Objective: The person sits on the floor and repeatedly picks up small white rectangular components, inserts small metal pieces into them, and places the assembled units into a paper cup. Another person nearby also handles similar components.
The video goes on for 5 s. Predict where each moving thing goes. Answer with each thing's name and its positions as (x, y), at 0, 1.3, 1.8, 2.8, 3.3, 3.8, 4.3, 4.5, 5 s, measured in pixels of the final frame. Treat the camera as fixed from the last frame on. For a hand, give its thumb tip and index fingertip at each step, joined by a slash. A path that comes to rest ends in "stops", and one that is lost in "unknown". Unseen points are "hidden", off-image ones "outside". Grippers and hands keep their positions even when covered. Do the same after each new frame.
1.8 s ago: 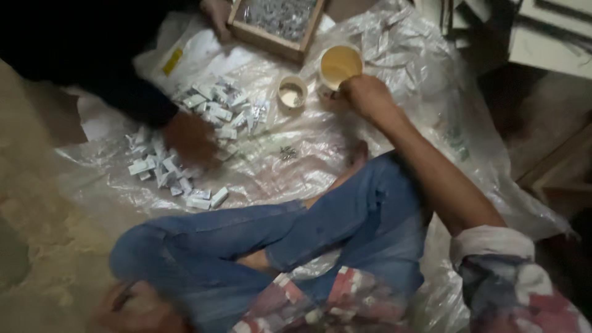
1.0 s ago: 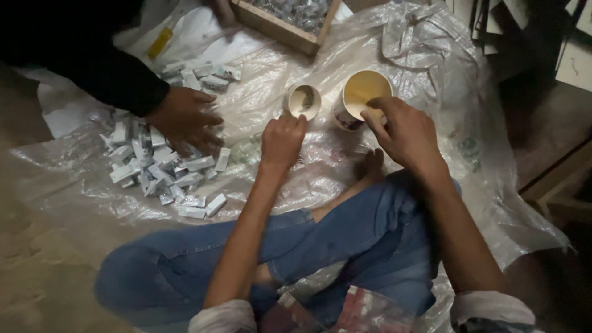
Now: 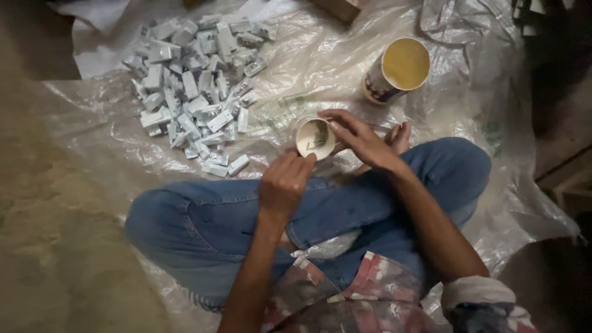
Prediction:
small white paper cup: (314, 139) (311, 154) (307, 163) (306, 160) (309, 157) (308, 158) (310, 157) (310, 155) (314, 159)
left hand: (307, 164)/(311, 155) (294, 166)/(304, 134) (298, 173)/(303, 143) (315, 170)/(298, 135) (320, 176)/(299, 131) (317, 174)/(299, 132) (318, 169)/(298, 129) (313, 163)/(298, 128) (313, 174)/(307, 138)
right hand: (333, 130)/(322, 118) (317, 173)/(316, 163) (324, 185)/(323, 177) (325, 172)/(325, 162) (348, 145)/(348, 139) (390, 87)/(391, 79) (360, 124)/(354, 111) (342, 163)/(328, 154) (326, 183)/(324, 174)

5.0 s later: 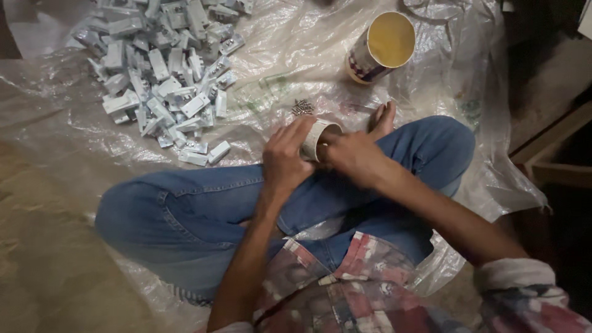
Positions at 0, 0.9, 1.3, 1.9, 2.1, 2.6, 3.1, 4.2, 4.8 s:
left hand: (317, 157)/(312, 119) (324, 155)/(308, 112) (323, 150)/(308, 109) (314, 149)/(314, 115) (306, 151)/(316, 117) (303, 154)/(313, 120) (309, 156)/(312, 123) (333, 154)/(318, 114) (319, 145)/(305, 108)
right hand: (329, 166)/(326, 157) (367, 109)/(363, 96) (410, 54)/(412, 42) (334, 172)/(323, 156) (331, 170)/(323, 153) (324, 163)/(326, 154) (327, 160)/(332, 153) (372, 141)/(349, 118) (356, 111)/(357, 101)

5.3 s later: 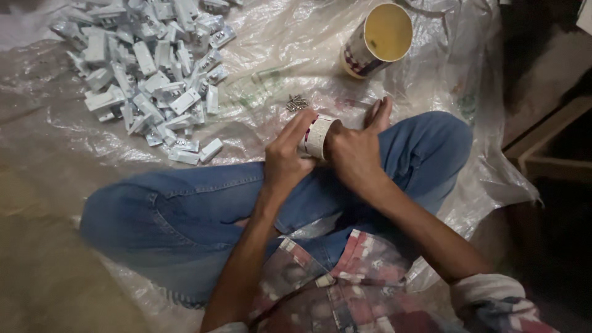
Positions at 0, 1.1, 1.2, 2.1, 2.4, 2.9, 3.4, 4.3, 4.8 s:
left hand: (319, 153)/(312, 112) (325, 150)/(314, 109) (324, 154)/(317, 112) (328, 153)/(316, 110) (326, 148)/(312, 107) (328, 145)/(318, 106) (320, 149)/(327, 112) (321, 152)/(327, 114) (323, 154)/(321, 111)
right hand: (333, 142)/(337, 136) (337, 139)/(326, 130) (338, 142)/(331, 136) (358, 134)/(355, 122) (415, 49)/(420, 41) (353, 155)/(336, 135) (338, 176)/(317, 150) (331, 157)/(329, 154) (325, 165)/(323, 152)

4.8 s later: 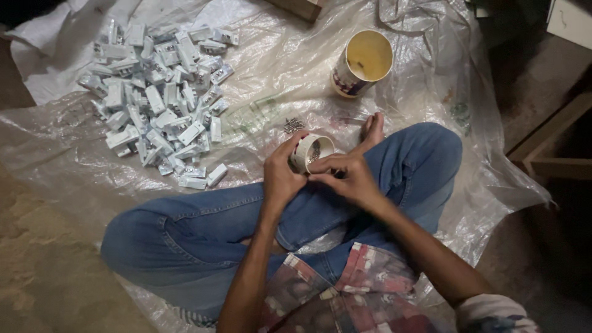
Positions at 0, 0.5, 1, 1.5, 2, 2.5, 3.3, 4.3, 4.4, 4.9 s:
small white paper cup: (313, 154) (306, 151) (269, 116) (274, 108) (292, 112) (303, 101) (313, 81) stops
large paper cup with yellow inside: (364, 62) (364, 62) (364, 62) (364, 62) (364, 62) (356, 70) (357, 76) (360, 65) stops
left hand: (313, 169)/(306, 130) (316, 161)/(293, 126) (293, 131)/(251, 102) (297, 119)/(259, 93) (307, 128)/(281, 97) (312, 118)/(290, 84) (313, 129)/(281, 95) (280, 135)/(279, 125) (280, 135)/(279, 128) (273, 137)/(276, 134)
right hand: (316, 179)/(313, 167) (392, 86)/(392, 80) (333, 114)/(328, 103) (313, 136)/(313, 132) (334, 123)/(332, 117) (350, 74)/(350, 68) (359, 80)/(361, 72) (290, 129)/(287, 121) (290, 128)/(289, 122) (299, 145)/(297, 138)

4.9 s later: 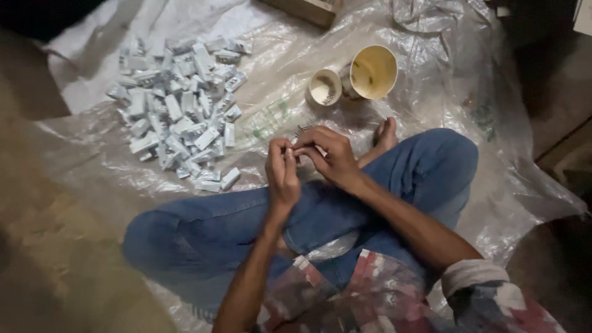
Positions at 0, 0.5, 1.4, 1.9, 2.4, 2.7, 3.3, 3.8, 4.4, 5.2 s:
small white paper cup: (324, 89) (324, 89) (324, 89) (324, 89) (324, 89) (324, 89) (324, 89) (324, 89) (324, 89) (323, 104)
large paper cup with yellow inside: (370, 73) (370, 73) (370, 73) (370, 73) (370, 73) (370, 73) (370, 73) (370, 73) (370, 73) (386, 83)
left hand: (287, 151)/(291, 148) (298, 152)/(297, 155) (297, 150)/(298, 153) (300, 148)/(304, 155) (291, 147)/(294, 153) (296, 142)/(301, 154) (294, 146)/(301, 153) (291, 143)/(298, 159) (286, 144)/(291, 158) (313, 121)/(314, 127)
right hand: (312, 159)/(310, 153) (313, 160)/(312, 151) (310, 152)/(309, 144) (307, 156)/(306, 149) (309, 155)/(310, 144) (305, 157)/(306, 147) (306, 155)/(308, 144) (304, 158)/(305, 148) (337, 118)/(342, 108) (372, 108)/(374, 109)

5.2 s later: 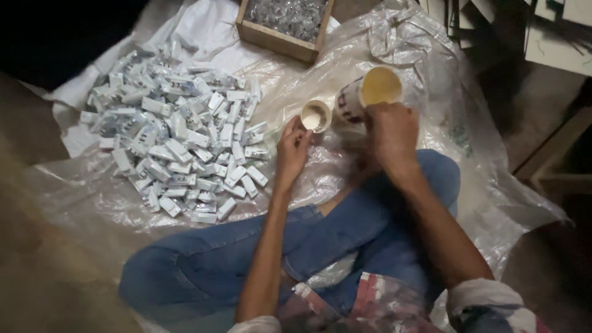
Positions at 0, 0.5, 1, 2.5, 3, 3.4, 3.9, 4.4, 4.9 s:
small white paper cup: (314, 117) (299, 146) (349, 107) (342, 108) stops
large paper cup with yellow inside: (372, 94) (291, 101) (317, 101) (310, 104) stops
left hand: (309, 132)/(310, 138) (302, 154)/(306, 150) (329, 112)/(324, 106) (320, 169)/(322, 157) (314, 159)/(314, 155) (306, 166)/(303, 162) (296, 161)/(300, 169) (313, 164)/(315, 168) (317, 160)/(321, 170)
right hand: (365, 113)/(367, 115) (309, 129)/(308, 126) (347, 128)/(349, 114) (326, 163)/(323, 159) (323, 163)/(320, 165) (311, 164)/(311, 161) (313, 173)/(312, 165) (322, 171)/(321, 162) (334, 171)/(334, 161)

